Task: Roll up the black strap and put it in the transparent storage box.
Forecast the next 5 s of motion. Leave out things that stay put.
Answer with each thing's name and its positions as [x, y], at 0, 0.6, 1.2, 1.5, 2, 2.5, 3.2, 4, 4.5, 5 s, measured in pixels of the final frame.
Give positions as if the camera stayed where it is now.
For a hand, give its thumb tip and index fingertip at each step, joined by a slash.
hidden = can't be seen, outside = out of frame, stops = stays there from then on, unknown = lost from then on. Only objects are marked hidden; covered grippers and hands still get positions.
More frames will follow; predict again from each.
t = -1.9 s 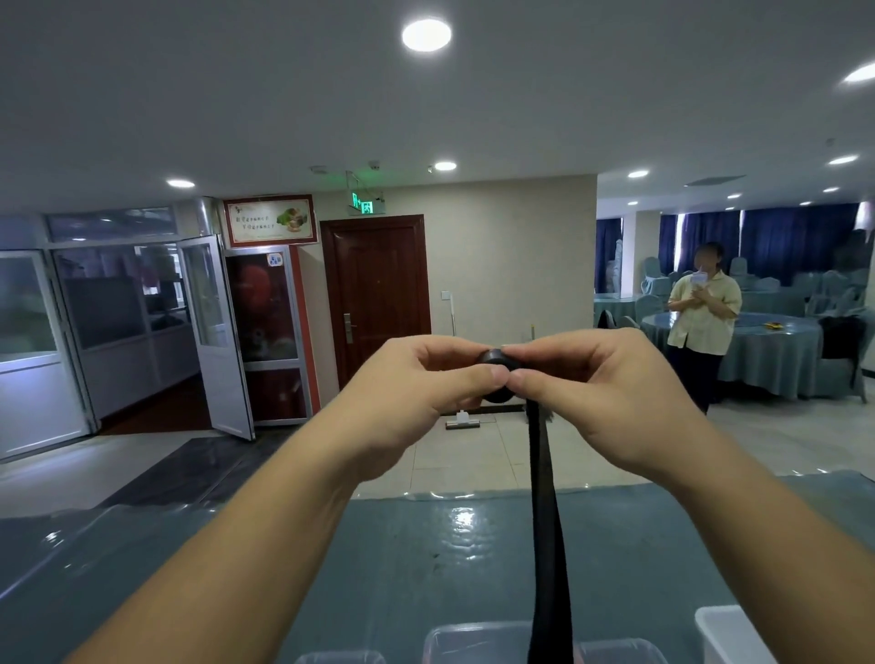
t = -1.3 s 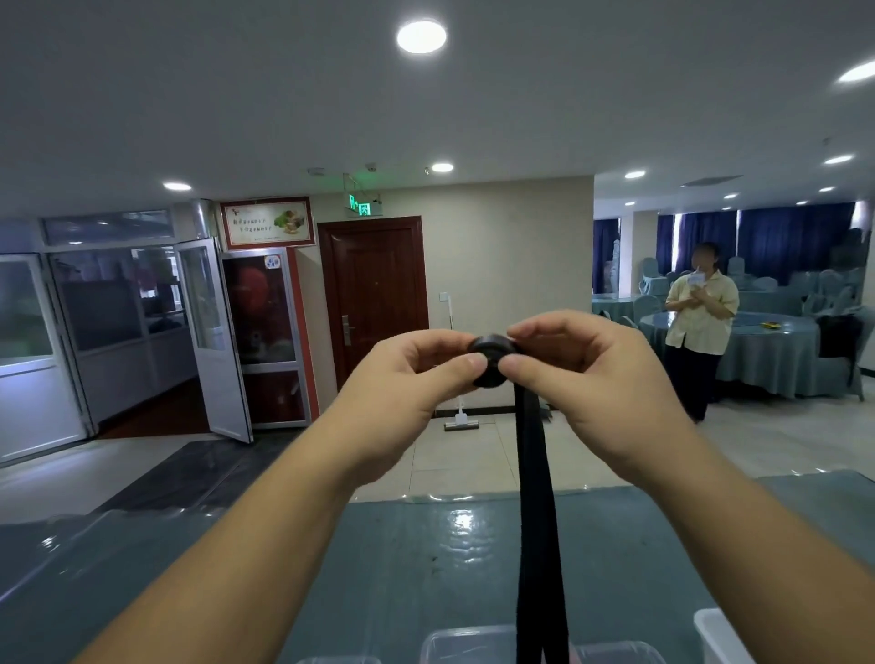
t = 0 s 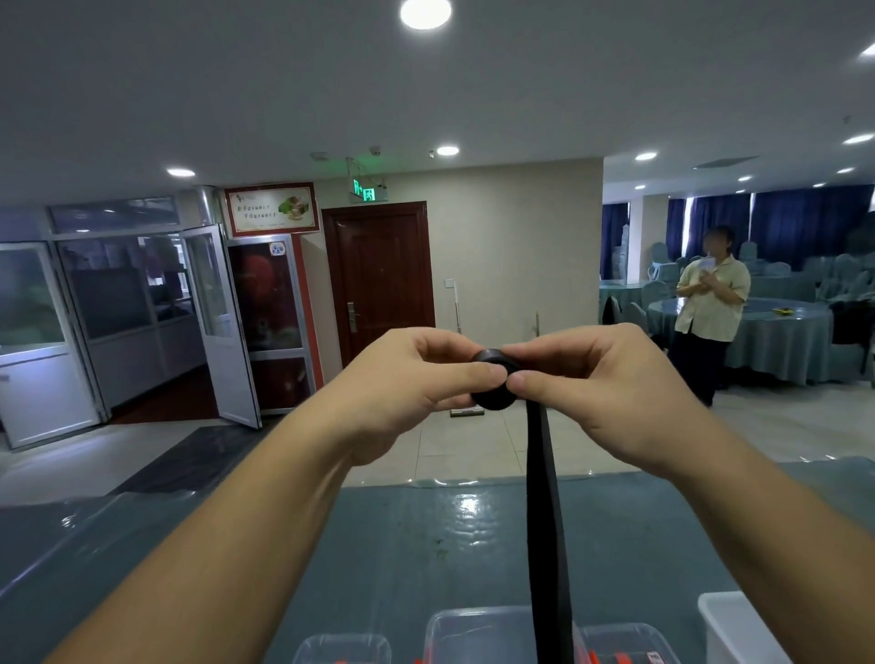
wide black strap: [495, 379] [494, 360] [497, 361] [501, 356] [492, 339] [495, 352] [494, 363] stops
left hand: [492, 374]/[493, 364] [491, 353]/[499, 344] [486, 347]/[495, 348] [482, 355]/[495, 340] [472, 332]/[489, 328] [479, 354]/[490, 339] [478, 361]/[487, 340] [483, 360]/[492, 341] [483, 366]/[490, 348] [474, 372]/[478, 347]
right hand: [516, 382]/[499, 351] [518, 360]/[518, 332] [523, 361]/[520, 337] [525, 350]/[522, 324] [521, 347]/[519, 316] [519, 353]/[515, 322] [517, 363]/[507, 323] [522, 359]/[518, 325] [514, 364]/[517, 331] [515, 369]/[511, 325]

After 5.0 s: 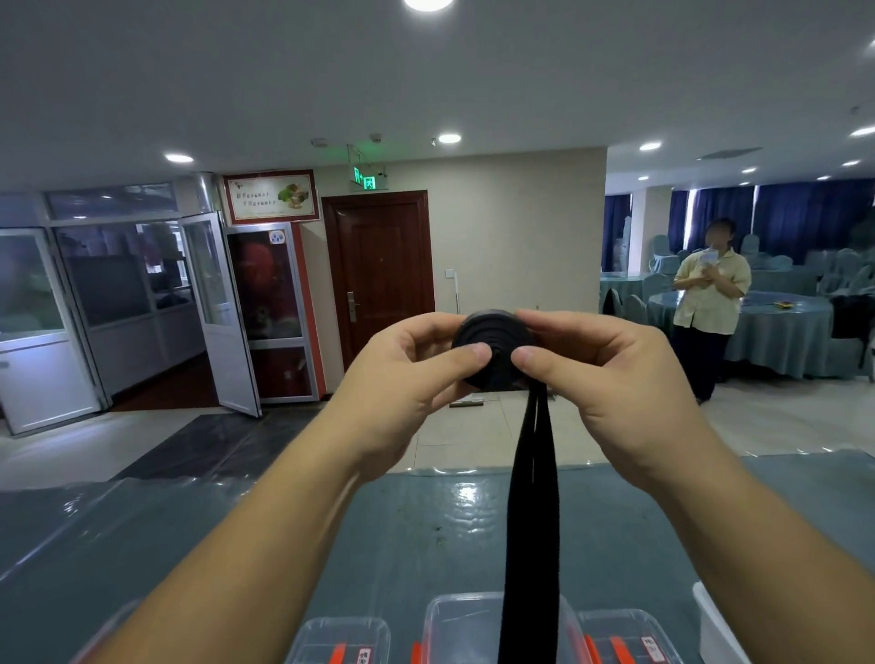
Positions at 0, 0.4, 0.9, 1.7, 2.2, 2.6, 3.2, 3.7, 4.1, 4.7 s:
wide black strap: [495, 352] [497, 366] [494, 387] [497, 385] [494, 383] [490, 386] [496, 383] [495, 386] [494, 397] [493, 400]
left hand: [478, 359]/[482, 333] [483, 376]/[489, 352] [480, 386]/[486, 351] [489, 393]/[490, 352] [493, 396]/[491, 358] [487, 398]/[491, 357] [484, 389]/[488, 357] [490, 393]/[496, 360] [491, 414]/[491, 376] [490, 410]/[493, 372]
right hand: [520, 356]/[517, 311] [528, 363]/[522, 326] [520, 383]/[510, 343] [527, 376]/[521, 340] [543, 388]/[529, 344] [529, 382]/[523, 343] [531, 377]/[528, 339] [536, 373]/[530, 335] [534, 382]/[529, 345] [529, 384]/[528, 354]

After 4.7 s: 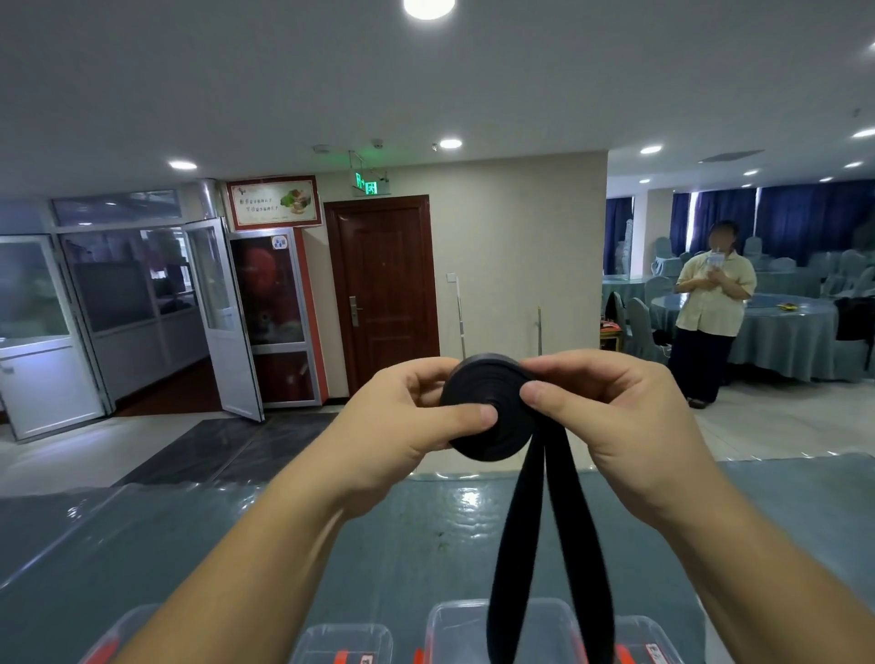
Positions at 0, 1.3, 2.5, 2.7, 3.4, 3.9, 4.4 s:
wide black strap: [491, 408] [489, 394] [491, 420] [495, 417] [504, 426] [497, 418] [488, 443]
left hand: [488, 417]/[492, 379] [481, 390]/[485, 360] [493, 420]/[496, 376] [490, 414]/[490, 371] [506, 417]/[509, 381] [490, 412]/[485, 376] [493, 429]/[500, 382]
right hand: [527, 391]/[526, 362] [535, 380]/[526, 348] [526, 390]/[518, 363] [534, 385]/[522, 359] [544, 393]/[529, 369] [542, 387]/[524, 362] [527, 405]/[524, 386]

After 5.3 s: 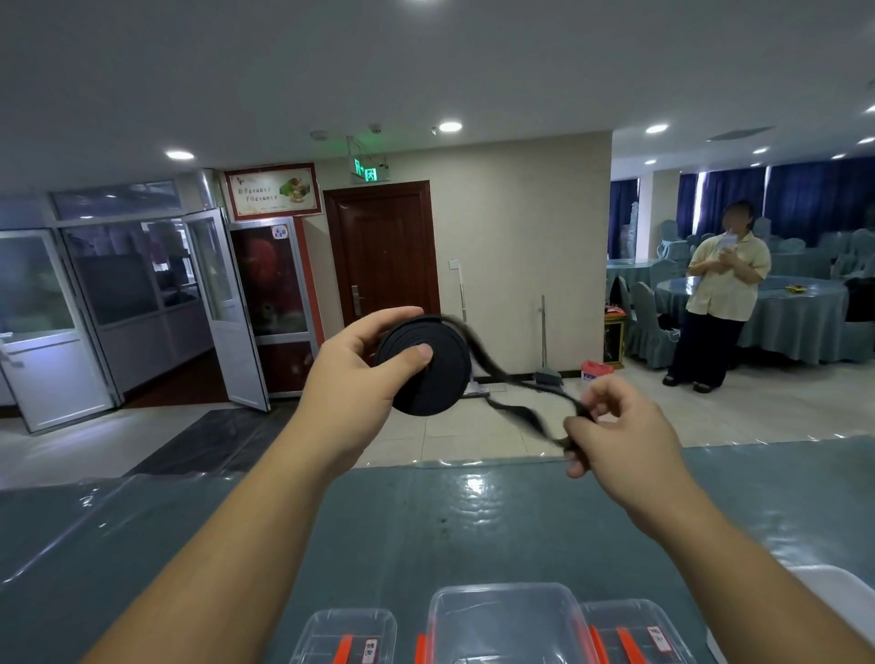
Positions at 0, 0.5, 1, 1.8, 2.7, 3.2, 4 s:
wide black strap: [427, 366] [464, 404] [480, 433] [490, 405] [500, 430] [511, 451] [613, 468]
left hand: [424, 348]/[421, 308] [473, 391]/[484, 345] [486, 423]/[491, 384] [481, 395]/[489, 375] [500, 432]/[498, 391] [512, 452]/[511, 421] [616, 456]/[608, 452]
right hand: [568, 426]/[572, 409] [533, 368]/[520, 341] [507, 397]/[493, 375] [540, 379]/[525, 351] [539, 400]/[533, 372] [562, 401]/[547, 398] [651, 491]/[663, 455]

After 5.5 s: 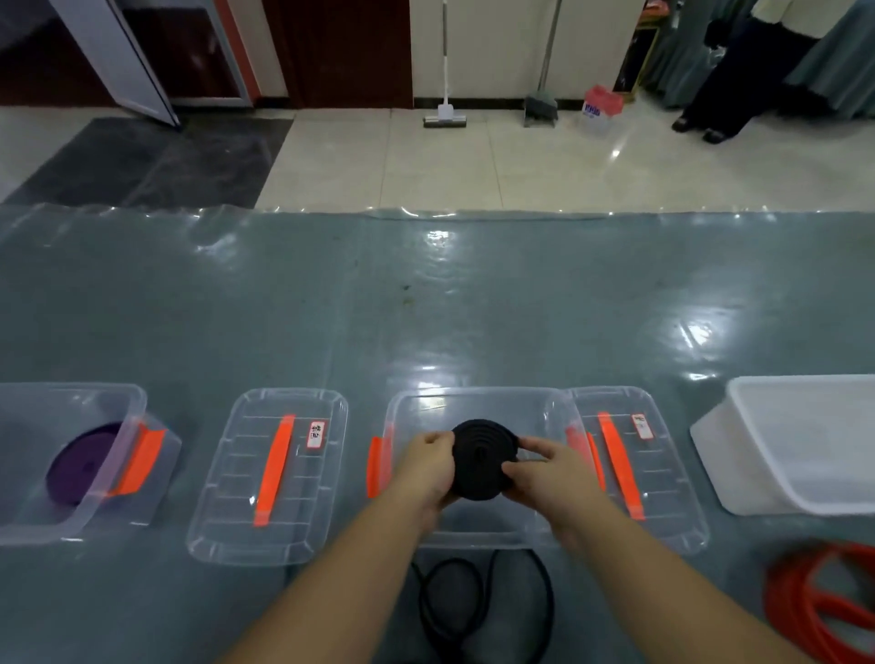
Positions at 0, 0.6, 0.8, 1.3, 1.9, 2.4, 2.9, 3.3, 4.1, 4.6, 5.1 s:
wide black strap: [483, 459] [475, 464] [477, 464] [478, 460] [488, 480] stops
narrow black strap: [472, 616] [472, 616] [472, 616] [472, 616] [472, 616] [468, 653] outside [571, 661] hidden hidden hidden
left hand: [454, 436]/[461, 437] [457, 453]/[454, 449] [459, 456]/[455, 452] [457, 461]/[456, 469] [472, 520]/[478, 499] outside outside unknown
right hand: [508, 476]/[509, 444] [498, 478]/[489, 456] [502, 476]/[490, 453] [496, 469]/[502, 466] [522, 507]/[516, 503] outside outside/[572, 662] outside unknown

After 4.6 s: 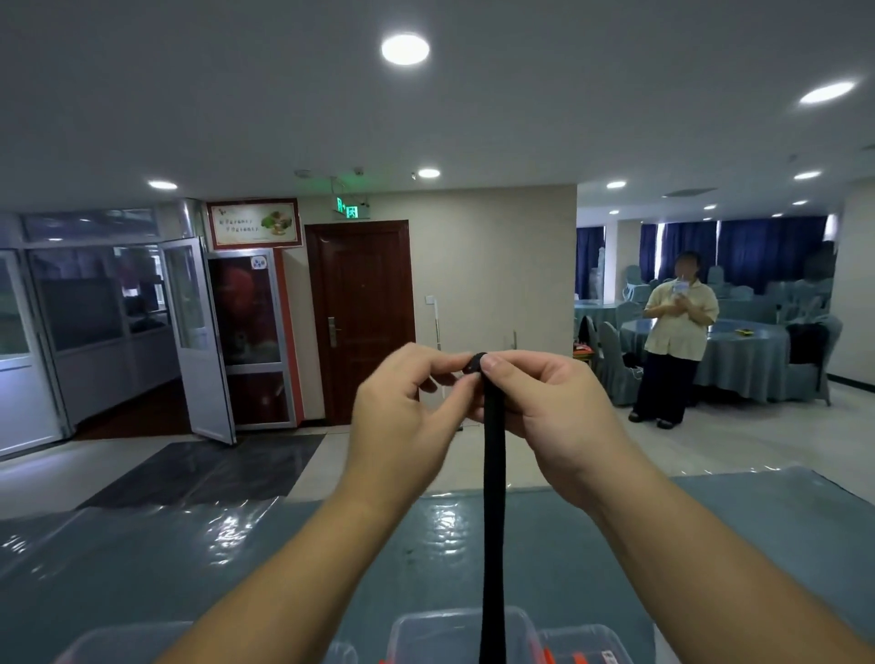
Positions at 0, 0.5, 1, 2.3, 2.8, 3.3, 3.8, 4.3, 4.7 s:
narrow black strap: [491, 404] [488, 407] [474, 389] [458, 402] [465, 419] [466, 415] [471, 423] [466, 391] [470, 400]
left hand: [470, 377]/[471, 360] [469, 391]/[485, 370] [469, 399]/[458, 386] [445, 403]/[454, 394] [455, 422]/[462, 409] [458, 414]/[463, 406] [466, 421]/[470, 411] [454, 394]/[463, 383] [458, 410]/[467, 391]
right hand: [486, 360]/[464, 367] [480, 380]/[461, 383] [476, 385]/[476, 375] [464, 409]/[456, 391] [473, 417]/[462, 404] [480, 413]/[464, 393] [481, 414]/[469, 402] [486, 391]/[481, 370] [487, 401]/[479, 374]

